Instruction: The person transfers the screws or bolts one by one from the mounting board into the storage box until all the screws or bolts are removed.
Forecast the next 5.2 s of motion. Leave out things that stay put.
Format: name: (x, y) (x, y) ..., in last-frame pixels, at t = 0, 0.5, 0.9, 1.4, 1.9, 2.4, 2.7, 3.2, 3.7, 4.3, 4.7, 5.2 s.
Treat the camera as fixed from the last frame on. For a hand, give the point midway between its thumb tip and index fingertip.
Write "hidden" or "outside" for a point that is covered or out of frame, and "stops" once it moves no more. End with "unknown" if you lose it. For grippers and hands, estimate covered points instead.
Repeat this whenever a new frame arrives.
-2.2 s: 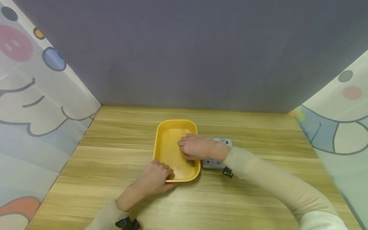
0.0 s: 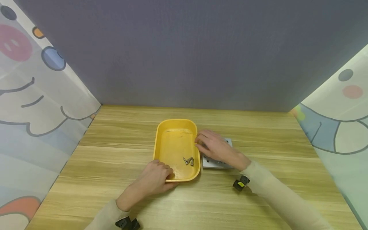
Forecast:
right hand: (195, 146) (198, 145) (200, 146) (202, 147) (203, 147) (204, 148) (204, 148) (204, 148) (204, 148) (205, 142) (205, 140) (201, 138)

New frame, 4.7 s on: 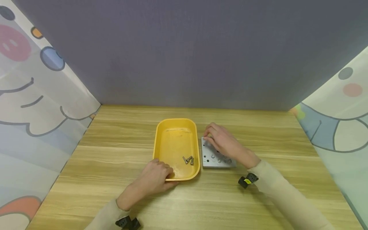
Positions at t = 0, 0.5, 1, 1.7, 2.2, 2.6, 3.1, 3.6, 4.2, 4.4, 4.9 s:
small silver bolt: (204, 139) (201, 137) hidden hidden hidden hidden hidden hidden (188, 154) stops
right hand: (205, 139) (201, 138) (195, 139) (190, 141) (188, 148) (187, 150) (187, 151) (184, 154) (189, 152) (193, 150) (207, 150)

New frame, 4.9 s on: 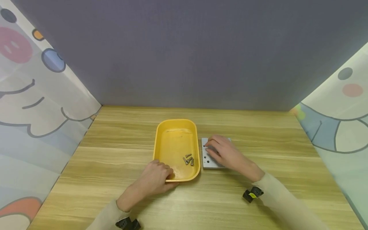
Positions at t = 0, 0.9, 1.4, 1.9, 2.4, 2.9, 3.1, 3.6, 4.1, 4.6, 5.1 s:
small silver bolt: hidden hidden hidden (227, 151) (228, 151) (228, 151) (227, 150) (224, 147) (214, 145) (207, 145) (201, 145)
right hand: (207, 151) (223, 151) (227, 152) (228, 154) (229, 155) (230, 153) (230, 151) (225, 148) (216, 147) (207, 147) (199, 148)

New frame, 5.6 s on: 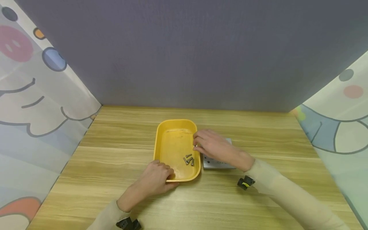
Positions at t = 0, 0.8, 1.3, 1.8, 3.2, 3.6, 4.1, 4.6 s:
small silver bolt: (196, 146) hidden hidden hidden (186, 154) stops
right hand: (193, 149) (188, 154) (186, 154) (185, 158) (193, 151) (200, 148) (208, 146) (213, 147)

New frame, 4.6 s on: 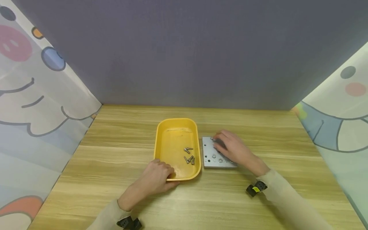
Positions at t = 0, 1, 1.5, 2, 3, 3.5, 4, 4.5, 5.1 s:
small silver bolt: (221, 160) (221, 160) (220, 160) (220, 160) (220, 159) (219, 157) (214, 152) (209, 147) (205, 145)
right hand: (214, 144) (219, 164) (220, 165) (220, 165) (220, 164) (220, 161) (214, 156) (208, 151) (204, 148)

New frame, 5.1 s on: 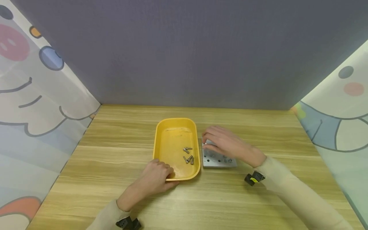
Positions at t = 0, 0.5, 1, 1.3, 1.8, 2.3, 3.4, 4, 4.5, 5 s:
small silver bolt: (205, 145) (200, 145) (197, 145) (196, 147) (194, 150) hidden hidden (188, 152) stops
right hand: (203, 148) (198, 148) (195, 150) (194, 151) (191, 155) (189, 158) (187, 166) (193, 162) (207, 160) (221, 159)

